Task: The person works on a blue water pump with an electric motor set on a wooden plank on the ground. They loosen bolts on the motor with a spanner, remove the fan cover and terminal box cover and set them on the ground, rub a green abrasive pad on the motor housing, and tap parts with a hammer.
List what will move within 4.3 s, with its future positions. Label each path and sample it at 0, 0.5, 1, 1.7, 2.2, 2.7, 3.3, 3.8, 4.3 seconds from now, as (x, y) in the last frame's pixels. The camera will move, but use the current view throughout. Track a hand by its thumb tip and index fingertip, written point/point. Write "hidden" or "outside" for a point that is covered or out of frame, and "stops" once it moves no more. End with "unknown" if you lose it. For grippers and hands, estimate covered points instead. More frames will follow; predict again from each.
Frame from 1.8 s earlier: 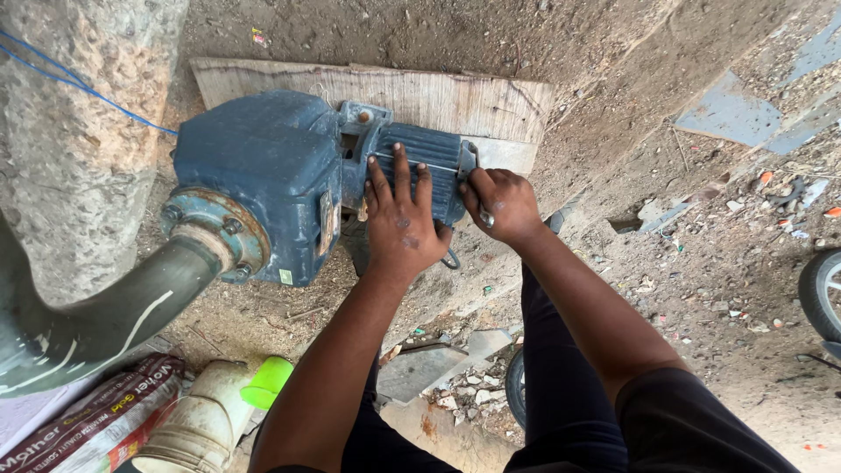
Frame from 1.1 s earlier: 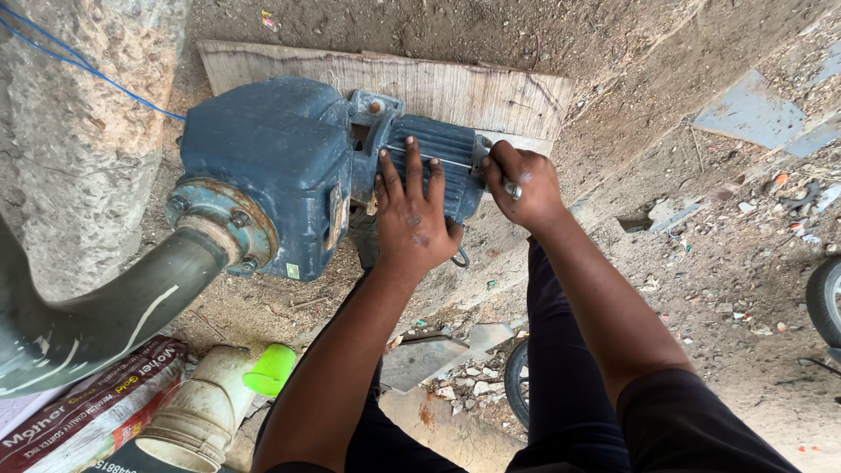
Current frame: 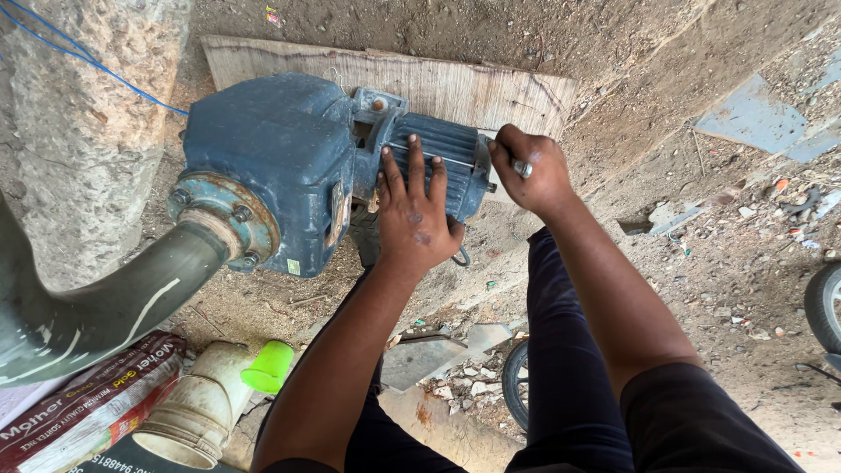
metal ring spanner: (519, 167) (524, 151) (615, 220) (605, 233) (604, 178) (520, 193) (546, 161) outside outside
left hand: (455, 222)/(436, 157) (455, 216)/(434, 149) (416, 227)/(426, 187) (416, 234)/(398, 183) (450, 225)/(383, 170) (438, 209)/(399, 174) (438, 213)/(390, 172) stops
right hand: (493, 144)/(503, 152) (496, 134)/(507, 141) (608, 195)/(602, 209) (593, 221)/(596, 226) (586, 224)/(576, 214) (550, 245)/(531, 233) (570, 209)/(557, 193) (618, 55)/outside (555, 252)/(561, 221)

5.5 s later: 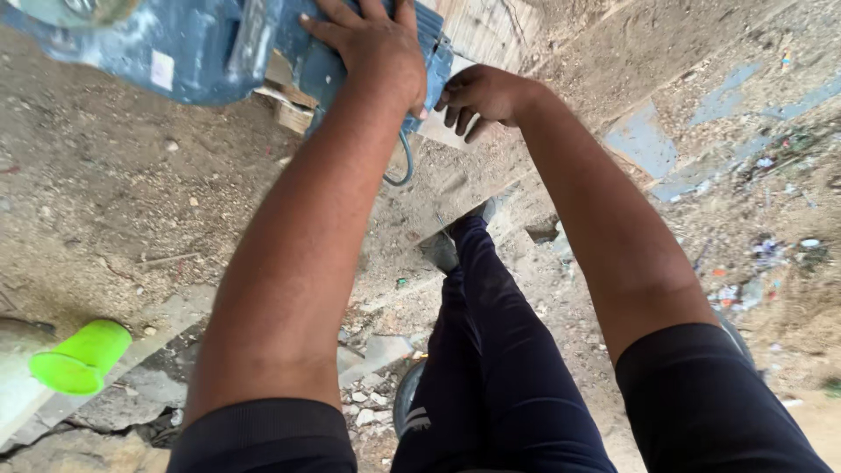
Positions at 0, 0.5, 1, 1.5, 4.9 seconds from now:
left hand: (411, 115)/outside (414, 113)/outside (413, 116)/outside (411, 116)/outside (378, 197)/(354, 86)
right hand: (431, 96)/(430, 109) (432, 94)/(441, 91) (434, 94)/(441, 81) (435, 77)/(429, 87) outside

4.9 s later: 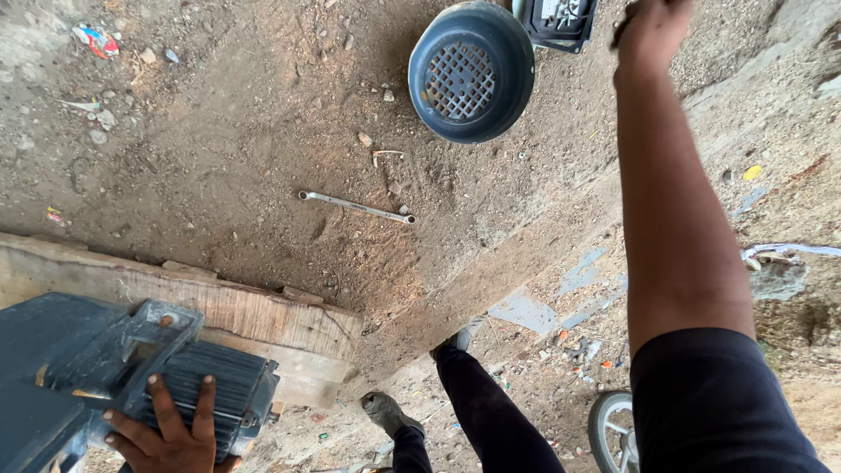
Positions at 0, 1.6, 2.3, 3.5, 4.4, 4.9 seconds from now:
square black terminal box cover: (561, 18) hidden (548, 36) (503, 190) (476, 194) (476, 194)

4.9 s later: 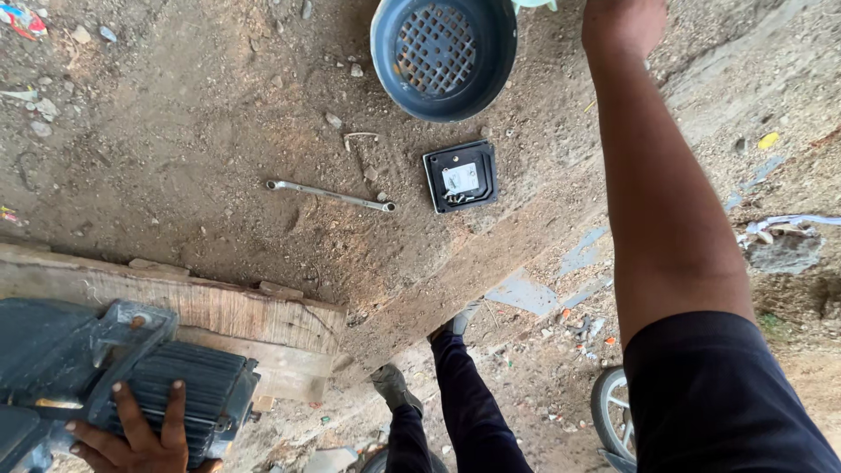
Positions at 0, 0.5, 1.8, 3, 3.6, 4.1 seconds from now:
thin metal ring clip: hidden hidden (405, 297) (478, 264) (596, 113) (605, 123)
left hand: (223, 452)/(180, 377) (223, 459)/(184, 381) (231, 416)/(191, 334) (237, 413)/(196, 330) (218, 436)/(179, 361) (220, 437)/(175, 364)

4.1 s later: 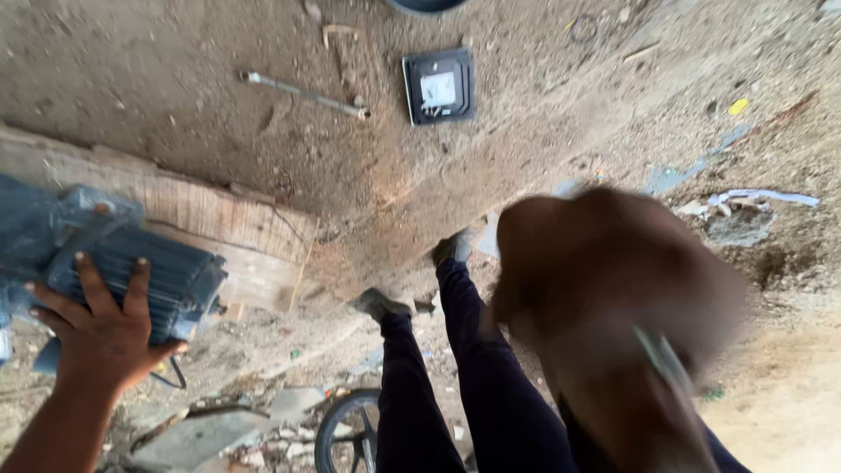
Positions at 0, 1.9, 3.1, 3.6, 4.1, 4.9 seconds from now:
pale green plastic motor fan: hidden outside (366, 266) (302, 305) (274, 325) (208, 396)
left hand: (187, 342)/(142, 265) (194, 341)/(153, 263) (203, 314)/(163, 221) (198, 317)/(158, 227) (199, 311)/(159, 222) (199, 427)/(194, 412)
right hand: (589, 325)/(566, 308) outside (381, 266)/(385, 267) (327, 304)/(322, 301) (291, 323)/(284, 317) (255, 387)/(254, 382)

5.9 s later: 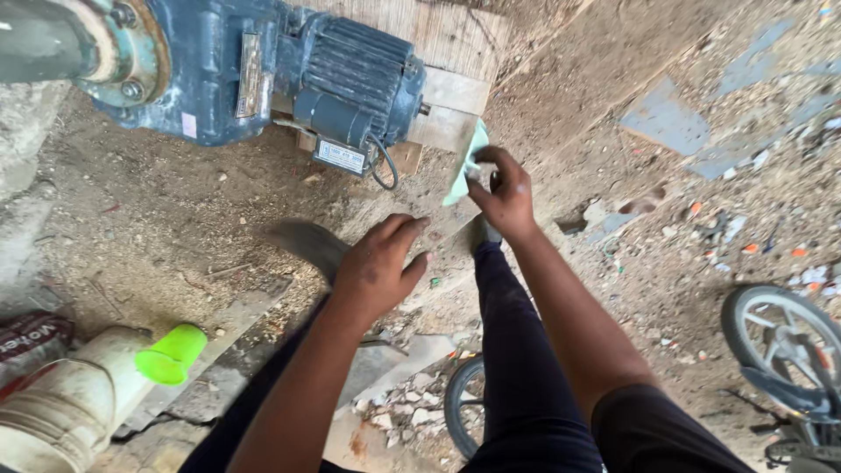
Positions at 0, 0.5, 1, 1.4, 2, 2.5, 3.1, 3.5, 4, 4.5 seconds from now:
pale green plastic motor fan: (468, 163) (444, 126) (440, 122) (438, 123) (435, 123) (434, 124) (430, 121) (428, 113) (419, 104) hidden
left hand: (426, 256)/(425, 217) (406, 135)/(411, 87) (421, 148)/(453, 91) (423, 141)/(451, 98) (426, 140)/(444, 101) (423, 142)/(442, 102) (424, 139)/(445, 97) (429, 139)/(468, 74) (445, 94)/(453, 27) outside
right hand: (469, 183)/(476, 158) (452, 149)/(459, 122) (448, 149)/(457, 120) (449, 146)/(455, 117) (444, 145)/(448, 117) (443, 149)/(448, 123) (434, 133)/(437, 106) (416, 103)/(434, 60) (467, 120)/(449, 114) (84, 129)/(68, 106)

